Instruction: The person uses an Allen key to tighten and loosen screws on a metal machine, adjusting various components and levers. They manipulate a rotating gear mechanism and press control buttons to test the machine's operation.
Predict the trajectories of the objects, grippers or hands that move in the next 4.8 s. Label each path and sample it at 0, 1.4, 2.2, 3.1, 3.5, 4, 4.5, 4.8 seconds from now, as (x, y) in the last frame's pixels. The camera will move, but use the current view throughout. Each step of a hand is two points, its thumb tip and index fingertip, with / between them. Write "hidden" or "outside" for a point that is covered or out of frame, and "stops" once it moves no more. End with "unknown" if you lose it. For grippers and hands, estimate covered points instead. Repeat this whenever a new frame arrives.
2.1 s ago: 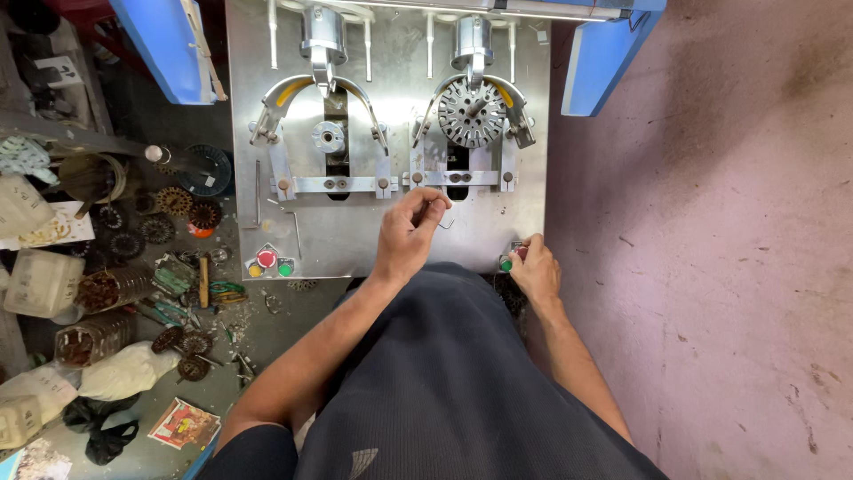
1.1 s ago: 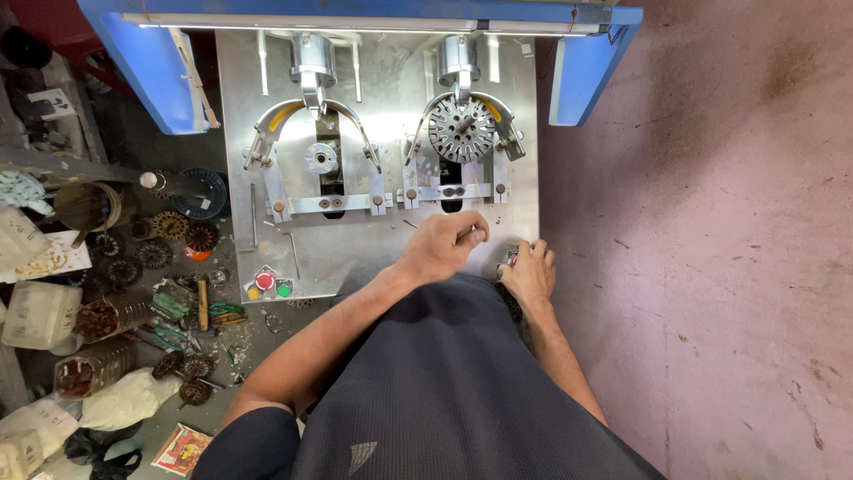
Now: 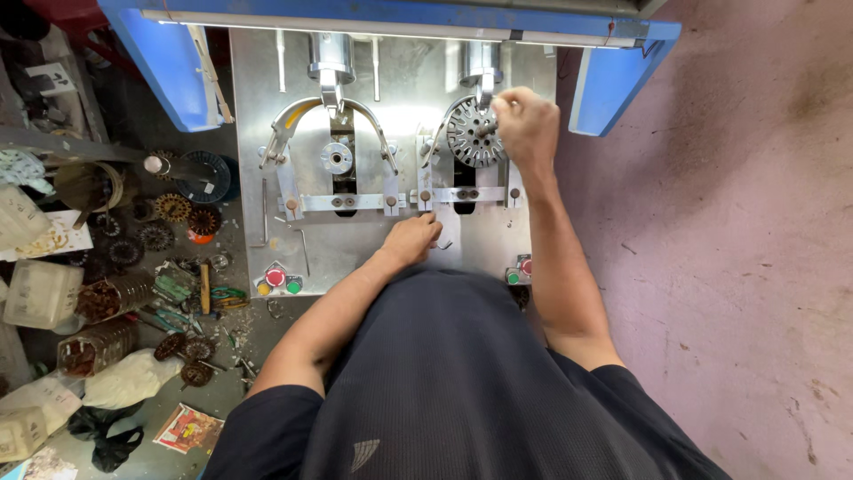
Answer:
small thin Allen key: (439, 245) (305, 227) (260, 219) (271, 241) (271, 241) (388, 248) (367, 267) (256, 231)
left hand: (433, 245)/(432, 238) (321, 243)/(314, 241) (272, 234)/(263, 232) (321, 247)/(309, 254) (328, 247)/(318, 248) (385, 259)/(377, 255) (357, 275)/(360, 270) (256, 246)/(250, 241)
right hand: (501, 102)/(498, 102) (503, 101)/(502, 107) (497, 142)/(500, 146) (487, 135)/(489, 133) (489, 136)/(501, 132) (450, 204)/(452, 188) (419, 276)/(417, 268) (384, 288)/(383, 278)

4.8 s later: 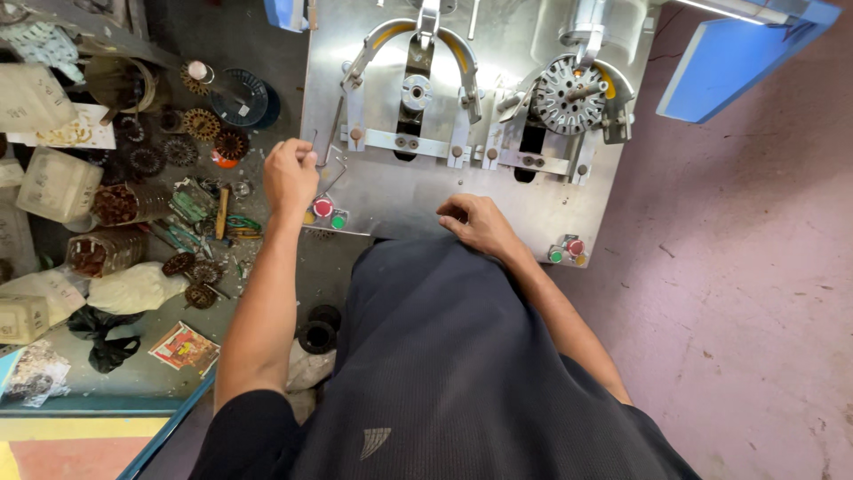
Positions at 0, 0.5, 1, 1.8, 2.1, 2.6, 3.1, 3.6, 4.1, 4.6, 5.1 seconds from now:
small thin Allen key: (313, 141) (324, 124) stops
medium Allen key: (336, 176) (336, 176) (349, 151) (528, 187) (556, 175) (556, 161) (561, 144) (565, 143) (557, 148) (558, 153) (556, 146)
left hand: (313, 155)/(308, 149) (338, 162)/(323, 161) (354, 181)/(346, 173) (519, 192)/(516, 184) (543, 167)/(538, 168) (550, 120)/(550, 119) (547, 121)/(548, 122) (547, 117)/(551, 119) (545, 114)/(550, 115) (548, 114)/(553, 116) (537, 115)/(546, 117)
right hand: (442, 220)/(441, 210) (435, 222)/(437, 212) (444, 217)/(444, 207) (526, 187)/(522, 190) (551, 185)/(560, 190) (555, 165)/(548, 166) (560, 154)/(559, 161) (564, 149)/(566, 156) (564, 150)/(551, 157) (564, 155)/(550, 165) (561, 148)/(556, 158)

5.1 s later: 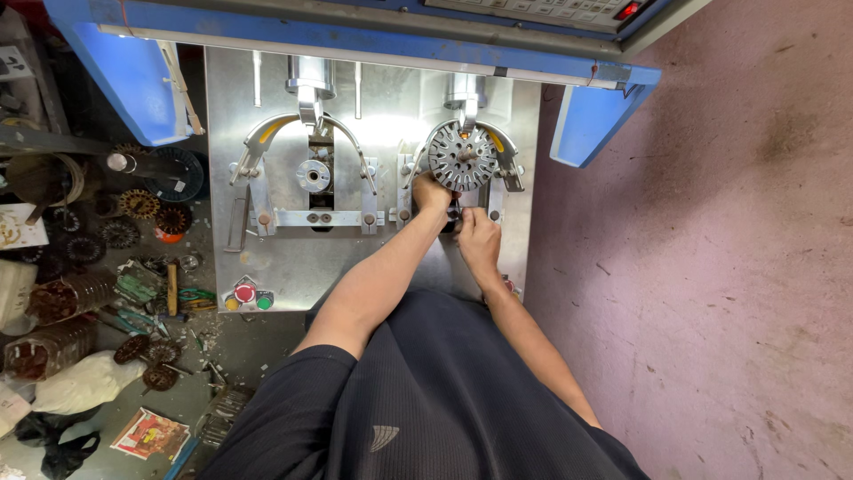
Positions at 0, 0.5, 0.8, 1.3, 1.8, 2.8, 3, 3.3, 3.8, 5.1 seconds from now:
medium Allen key: (461, 209) (471, 213) (480, 206) (480, 205) (477, 205) (476, 218) (466, 243) (462, 264) stops
round slotted metal stator disc: (461, 156) (461, 156) (461, 156) (461, 156) (461, 156) (461, 156) (461, 156) (461, 156) (466, 166) (464, 182)
left hand: (446, 175)/(454, 176) (462, 177)/(465, 177) (466, 182)/(466, 175) (466, 183)/(462, 173) (463, 183)/(459, 172) (464, 195)/(464, 191) (450, 224)/(444, 220) (461, 215)/(456, 195) (474, 202)/(457, 149) (468, 220)/(464, 161)
right hand: (468, 209)/(467, 218) (476, 216)/(472, 222) (487, 209)/(481, 217) (487, 212)/(484, 217) (486, 212)/(483, 218) (482, 226)/(479, 232) (480, 248)/(474, 255) (479, 266)/(477, 278) (475, 271)/(479, 276) (481, 272)/(487, 273)

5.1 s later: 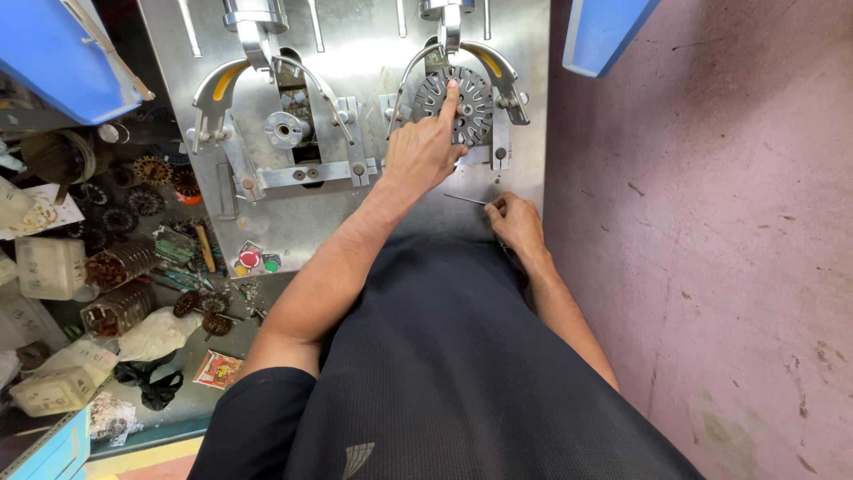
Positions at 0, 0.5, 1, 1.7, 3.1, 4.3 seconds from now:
medium Allen key: (469, 200) (469, 199) (469, 202) (469, 207) (472, 196) (393, 206)
round slotted metal stator disc: (454, 108) (454, 103) (448, 94) (449, 87) (460, 64) (460, 64)
left hand: (464, 154)/(450, 82) (471, 146)/(435, 78) (469, 138)/(429, 72) (468, 132)/(429, 64) (438, 198)/(431, 174) (245, 193)/(234, 191)
right hand: (489, 208)/(497, 208) (491, 211)/(498, 210) (496, 211)/(501, 209) (497, 213)/(500, 213) (484, 205)/(488, 191) (405, 216)/(403, 211)

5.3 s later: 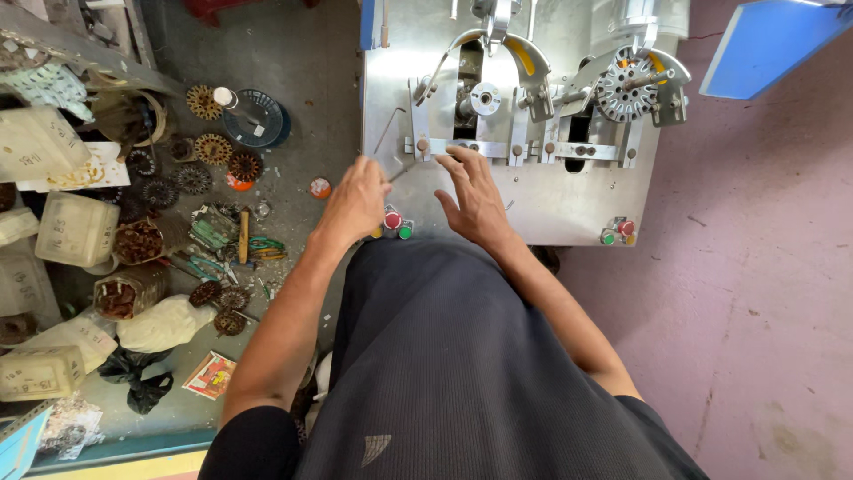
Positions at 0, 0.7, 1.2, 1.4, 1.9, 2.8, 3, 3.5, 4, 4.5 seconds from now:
large long Allen key: (401, 172) (416, 178) (398, 179) (404, 185) (430, 178) stops
left hand: (389, 186)/(378, 182) (402, 160)/(392, 148) (392, 142)/(387, 126) (390, 152)/(390, 138) (405, 162)/(401, 155) (407, 160)/(400, 148) (406, 160)/(400, 148) (406, 158)/(403, 149) (403, 158)/(404, 155) (406, 166)/(401, 151)
right hand: (441, 194)/(442, 161) (433, 196)/(431, 194) (402, 208)/(409, 204) (417, 209)/(419, 204) (452, 186)/(457, 188) (455, 175)/(456, 181) (458, 172)/(459, 178) (454, 171)/(458, 178) (448, 174)/(456, 179) (448, 174)/(454, 177)

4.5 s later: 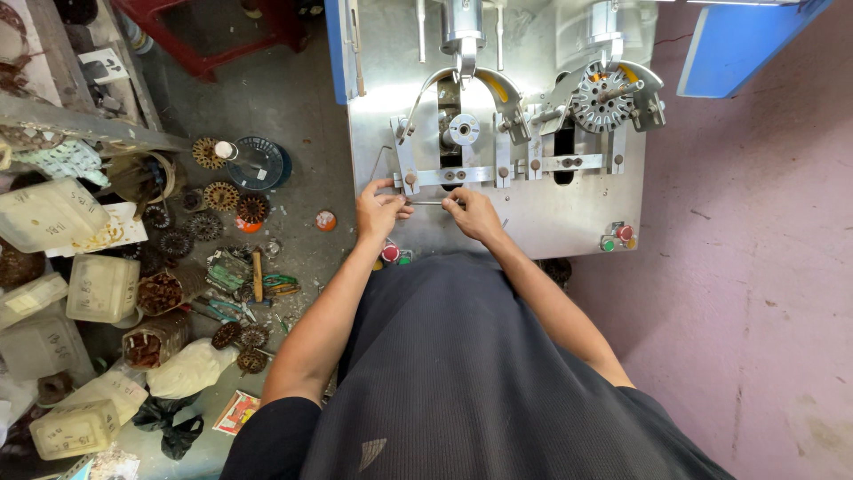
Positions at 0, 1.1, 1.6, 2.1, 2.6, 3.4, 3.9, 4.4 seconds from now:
large long Allen key: (426, 203) (414, 208) (382, 171) (381, 167) (380, 165) (366, 166) (369, 173) hidden
curved metal guide arm with yellow sticker: (422, 91) (422, 91) (422, 91) (422, 91) (422, 91) (423, 92) (413, 83) (359, 81)
left hand: (402, 197)/(396, 182) (392, 196)/(390, 191) (386, 123)/(385, 118) (384, 123)/(387, 126) (383, 126)/(386, 124) (383, 111)/(397, 113) (379, 134)/(380, 118) (361, 125)/(360, 119)
right hand: (443, 200)/(449, 201) (432, 211)/(431, 208) (384, 185)/(382, 190) (383, 178)/(382, 192) (386, 167)/(383, 181) (347, 91)/(356, 75) (389, 125)/(409, 78) (385, 120)/(388, 89)

